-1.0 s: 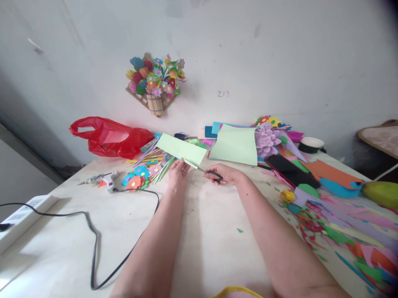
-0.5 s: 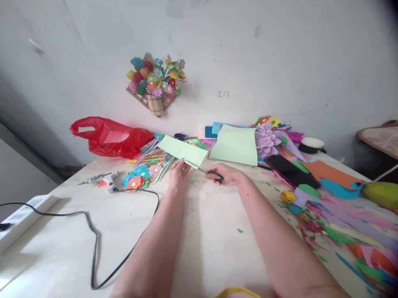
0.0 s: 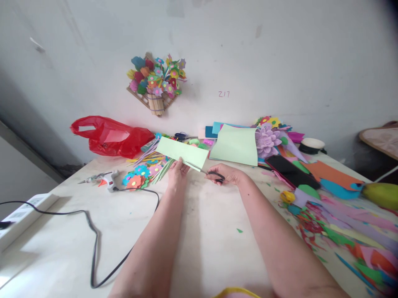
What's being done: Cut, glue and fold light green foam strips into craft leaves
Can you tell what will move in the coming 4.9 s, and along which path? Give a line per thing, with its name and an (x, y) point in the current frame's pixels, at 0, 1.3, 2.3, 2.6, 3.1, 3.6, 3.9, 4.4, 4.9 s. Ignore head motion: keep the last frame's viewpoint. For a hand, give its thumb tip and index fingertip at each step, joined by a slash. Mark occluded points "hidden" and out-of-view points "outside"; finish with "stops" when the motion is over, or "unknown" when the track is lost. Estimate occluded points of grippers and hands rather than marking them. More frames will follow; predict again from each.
light green rectangular foam piece: (183, 152) (186, 154) (189, 155) stops

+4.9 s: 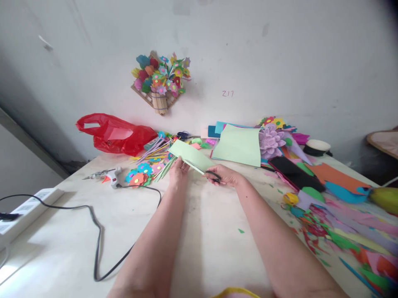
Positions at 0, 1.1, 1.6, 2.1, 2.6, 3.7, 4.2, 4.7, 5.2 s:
thin light green foam strip: hidden (197, 168) (197, 169) (198, 169) (200, 169) (201, 171) (203, 171) stops

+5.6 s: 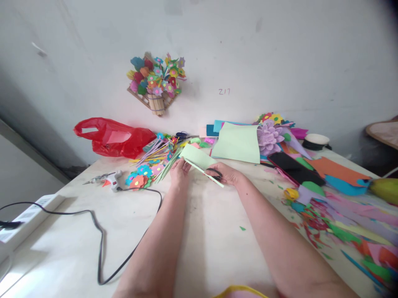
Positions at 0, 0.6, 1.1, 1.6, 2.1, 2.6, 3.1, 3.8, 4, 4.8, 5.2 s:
left hand: (184, 158)/(183, 159) (182, 159)/(181, 159) (184, 159)/(182, 160) (183, 158)/(182, 160) (184, 159)/(183, 160) (185, 159)/(183, 159) (183, 159)/(183, 160) (192, 160)/(190, 162) stops

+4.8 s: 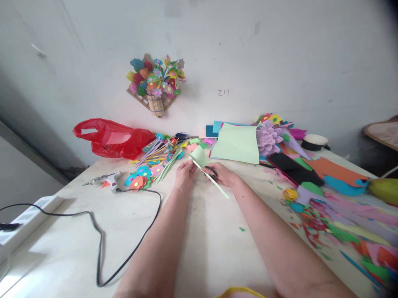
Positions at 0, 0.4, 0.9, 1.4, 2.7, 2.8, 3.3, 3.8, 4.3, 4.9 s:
light green rectangular foam piece: (199, 156) (198, 156) (199, 156) (200, 155) (206, 155) stops
thin light green foam strip: (210, 178) (209, 178) (210, 178) (210, 182) (201, 175) (201, 176) (194, 189) (203, 196) (208, 181) (208, 164)
left hand: (194, 162)/(192, 163) (193, 161)/(191, 163) (193, 162)/(191, 164) (196, 162)/(193, 164) (187, 161)/(185, 161) (186, 160)/(185, 161) (195, 161)/(193, 163) (211, 167)/(210, 168) (217, 173)/(215, 172) (210, 165)/(205, 172)
right hand: (202, 172)/(206, 174) (202, 173)/(206, 174) (201, 172)/(207, 174) (199, 169)/(207, 173) (201, 171)/(204, 170) (204, 172)/(206, 171) (209, 166)/(211, 168) (210, 156)/(211, 163) (222, 152)/(222, 158) (214, 154)/(215, 160)

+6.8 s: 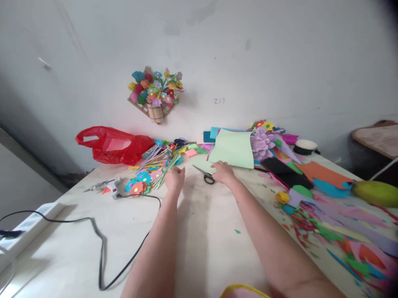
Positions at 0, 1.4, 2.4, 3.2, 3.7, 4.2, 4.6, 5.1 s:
black-handled scissors: (205, 174) hidden (209, 171) (220, 162) stops
light green rectangular foam piece: (204, 165) (204, 173) (199, 172) (206, 170) (208, 171) (212, 171) (210, 174) (210, 179)
right hand: (216, 174)/(212, 167) (208, 169)/(208, 169) (217, 174)/(214, 171) (223, 156)/(219, 168) (214, 161)/(215, 167) (236, 153)/(234, 161) (212, 169)/(212, 164) (210, 175)/(212, 177)

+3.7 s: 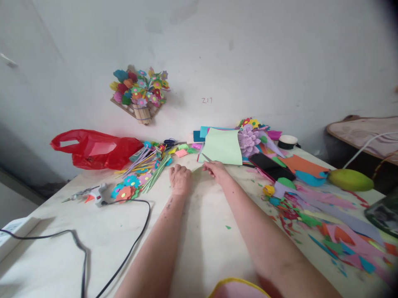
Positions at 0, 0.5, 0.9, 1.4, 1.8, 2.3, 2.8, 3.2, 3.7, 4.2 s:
light green rectangular foam piece: (196, 171) (200, 170) (198, 173) (200, 178) (201, 176) (198, 173) (199, 175) (198, 176) (196, 175) (194, 175)
left hand: (190, 171)/(190, 177) (195, 174)/(193, 181) (198, 178)/(197, 177) (198, 182)/(198, 175) (196, 177)/(198, 177) (194, 172)/(195, 173) (194, 180)/(197, 179) (196, 181)/(194, 175) (194, 181)/(194, 180) (194, 179)/(193, 180)
right hand: (204, 160)/(205, 166) (225, 151)/(223, 159) (202, 168)/(202, 163) (200, 174)/(203, 176) (208, 166)/(209, 169) (203, 172)/(201, 172) (206, 178)/(202, 175) (204, 179)/(202, 178) (200, 179)/(199, 180) (199, 178)/(201, 179)

